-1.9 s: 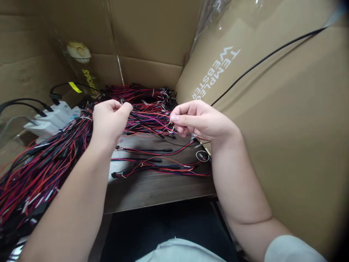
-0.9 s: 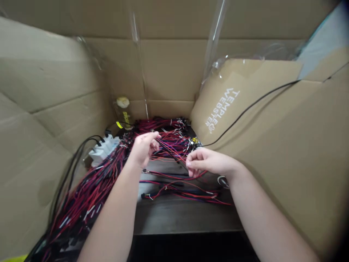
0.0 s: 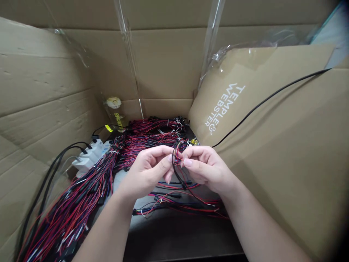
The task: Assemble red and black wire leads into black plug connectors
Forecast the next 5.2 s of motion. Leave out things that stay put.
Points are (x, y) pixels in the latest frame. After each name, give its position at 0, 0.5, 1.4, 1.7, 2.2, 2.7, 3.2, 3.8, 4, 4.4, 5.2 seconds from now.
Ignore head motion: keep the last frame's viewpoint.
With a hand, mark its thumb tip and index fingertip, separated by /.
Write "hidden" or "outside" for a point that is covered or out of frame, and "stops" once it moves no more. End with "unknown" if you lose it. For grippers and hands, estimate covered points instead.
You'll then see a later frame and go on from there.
red and black wire harness with black plug connectors: (178, 162) (179, 163) (170, 169) (167, 172) (167, 172) (171, 167) (173, 165) (173, 166) (177, 165) (181, 169) (182, 171)
left hand: (177, 158)/(184, 158) (179, 158)/(180, 158) (171, 153)/(174, 160) (172, 154)/(166, 169) (174, 153)/(169, 165) (172, 152)/(177, 151) (176, 157)/(179, 150) (178, 158)/(177, 159) (180, 162)/(179, 161) (182, 162)/(179, 169) (174, 169)/(177, 174)
right hand: (181, 159)/(184, 166) (185, 166)/(186, 171) (169, 178)/(172, 179) (167, 176)/(168, 182) (164, 179)/(167, 180) (172, 166)/(170, 171) (172, 164)/(172, 161) (170, 170)/(177, 156) (169, 169)/(178, 156) (185, 158)/(177, 153) (198, 158)/(193, 162)

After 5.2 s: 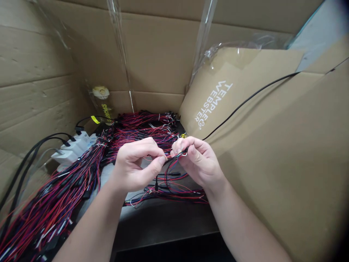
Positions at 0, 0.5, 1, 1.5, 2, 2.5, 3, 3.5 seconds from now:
red and black wire harness with black plug connectors: (172, 160) (170, 162) (165, 165) (161, 166) (162, 149) (155, 157) (147, 156) (155, 155)
left hand: (164, 158)/(167, 163) (162, 162)/(153, 170) (159, 162)/(152, 169) (163, 150)/(155, 162) (155, 136)/(156, 147) (147, 132)/(148, 138) (142, 127)/(144, 140) (158, 132)/(157, 142)
right hand: (187, 146)/(182, 152) (187, 152)/(182, 154) (177, 159)/(173, 157) (169, 168)/(169, 158) (172, 144)/(172, 141) (167, 181)/(168, 184) (161, 172)/(168, 177) (149, 169)/(158, 155)

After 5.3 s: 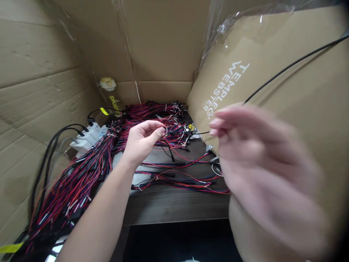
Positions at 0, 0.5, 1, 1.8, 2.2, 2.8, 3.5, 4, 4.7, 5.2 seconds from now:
red and black wire harness with black plug connectors: (166, 141) (165, 138) (165, 141) (177, 139) (178, 144) (174, 149) (174, 158) (173, 156) (172, 153) (170, 152)
left hand: (167, 128)/(164, 127) (171, 131)/(165, 129) (171, 132)/(166, 130) (173, 132)/(170, 133) (162, 132)/(164, 135) (167, 140)/(167, 136) (175, 149)/(170, 151) (173, 141)/(169, 147) (168, 139)/(169, 144) (161, 136)/(163, 142)

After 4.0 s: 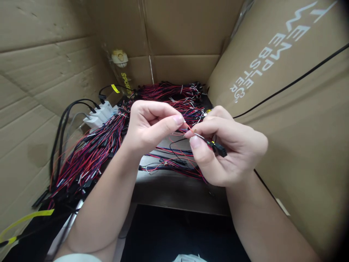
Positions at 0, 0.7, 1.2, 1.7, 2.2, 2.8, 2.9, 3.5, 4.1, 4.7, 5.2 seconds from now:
left hand: (192, 116)/(185, 127) (184, 115)/(184, 123) (176, 109)/(177, 119) (197, 134)/(186, 136) (200, 131)/(185, 130) (198, 136)/(182, 130) (198, 136)/(183, 130) (191, 136)/(187, 135) (184, 136)/(193, 120) (197, 133)/(192, 130) (201, 120)/(198, 126)
right hand: (193, 138)/(192, 145) (195, 130)/(191, 135) (192, 128)/(193, 134) (191, 131)/(198, 144) (190, 132)/(198, 143) (192, 130)/(196, 141) (192, 130)/(198, 141) (193, 131)/(200, 144) (192, 133)/(199, 145) (191, 135)/(197, 145) (191, 129)/(196, 139)

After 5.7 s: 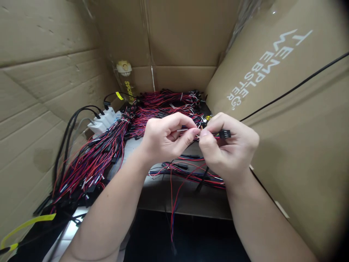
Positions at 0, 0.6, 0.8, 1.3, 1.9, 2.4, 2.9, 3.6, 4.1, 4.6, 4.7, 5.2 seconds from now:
red and black wire harness with black plug connectors: (199, 138) (195, 141) (195, 142) (194, 145) (195, 146) (194, 145) (192, 142) (192, 142) (191, 141) (189, 142) stops
left hand: (205, 138)/(197, 133) (201, 138)/(191, 135) (209, 142)/(194, 135) (209, 146)/(192, 139) (196, 143)/(188, 140) (196, 148)/(182, 146) (192, 143)/(185, 141) (202, 139)/(187, 142) (194, 133)/(185, 141) (187, 140)/(186, 147) (188, 142)/(185, 149) (189, 138)/(180, 146)
right hand: (201, 130)/(207, 142) (195, 143)/(203, 150) (194, 144)/(203, 152) (194, 148)/(199, 155) (199, 143)/(196, 151) (199, 141)/(202, 151) (197, 138)/(200, 148) (194, 139)/(197, 149) (195, 139)/(197, 147) (192, 138)/(196, 147) (191, 139)/(194, 147) (190, 145)/(194, 152)

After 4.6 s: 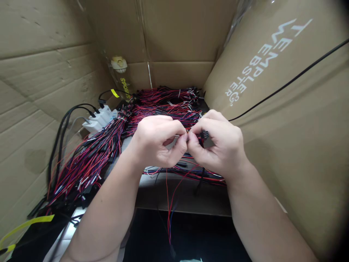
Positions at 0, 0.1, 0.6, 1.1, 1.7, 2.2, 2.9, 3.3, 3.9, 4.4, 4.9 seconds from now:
red and black wire harness with black plug connectors: (188, 139) (187, 140) (185, 139) (183, 138) (182, 135) (178, 135) (183, 137) (181, 136) stops
left hand: (185, 137)/(184, 144) (186, 139)/(183, 147) (187, 135)/(178, 144) (190, 130)/(178, 137) (192, 118)/(181, 129) (177, 126)/(174, 130) (193, 141)/(178, 138) (185, 128)/(175, 134) (180, 128)/(174, 133) (176, 128)/(173, 133) (177, 129)/(173, 134)
right hand: (191, 135)/(194, 144) (189, 136)/(192, 144) (189, 142)/(192, 149) (186, 137)/(189, 143) (183, 133)/(185, 138) (182, 133)/(182, 139) (186, 131)/(185, 139) (185, 133)/(185, 141) (181, 132)/(181, 139) stops

